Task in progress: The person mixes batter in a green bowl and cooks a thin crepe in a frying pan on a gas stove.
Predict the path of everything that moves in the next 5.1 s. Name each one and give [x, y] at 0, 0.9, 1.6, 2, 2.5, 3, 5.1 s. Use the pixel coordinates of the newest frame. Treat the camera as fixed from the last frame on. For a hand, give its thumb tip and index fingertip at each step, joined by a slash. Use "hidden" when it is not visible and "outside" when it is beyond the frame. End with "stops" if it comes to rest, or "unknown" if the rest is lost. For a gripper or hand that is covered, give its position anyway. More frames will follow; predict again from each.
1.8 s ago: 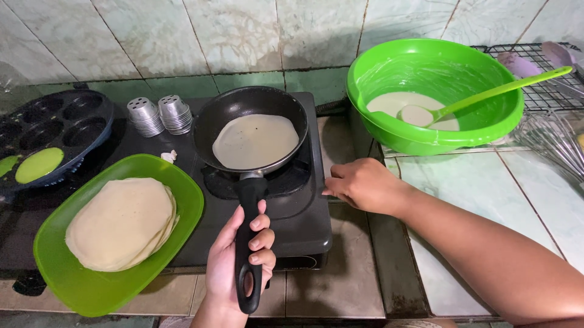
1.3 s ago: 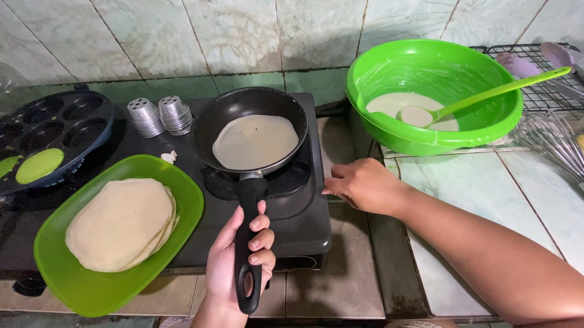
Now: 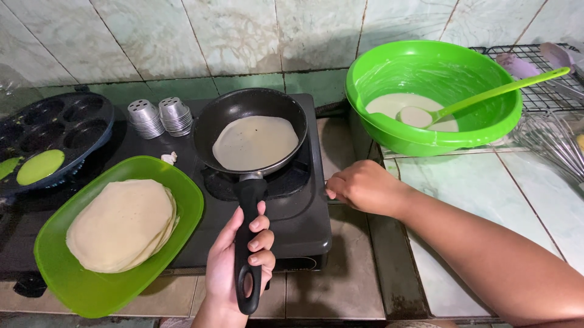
right hand: [337, 195]/[338, 191] [339, 196]/[333, 192] [335, 197]/[334, 191] [334, 197]/[336, 186] [333, 191]/[336, 179] [334, 191]/[337, 179] [341, 200]/[335, 196]

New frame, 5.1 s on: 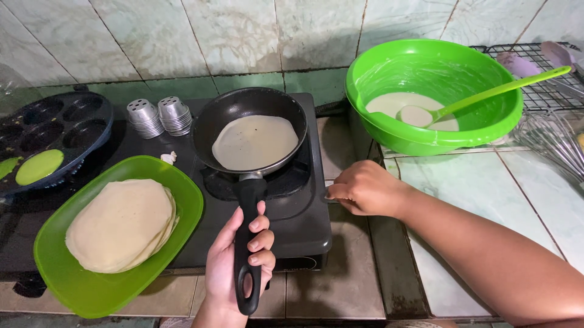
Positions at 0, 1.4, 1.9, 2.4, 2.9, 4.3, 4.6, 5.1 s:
right hand: [341, 199]/[335, 196] [342, 199]/[338, 197] [331, 200]/[348, 197] [337, 203]/[344, 199] [326, 203]/[338, 192] [324, 208]/[350, 199] stops

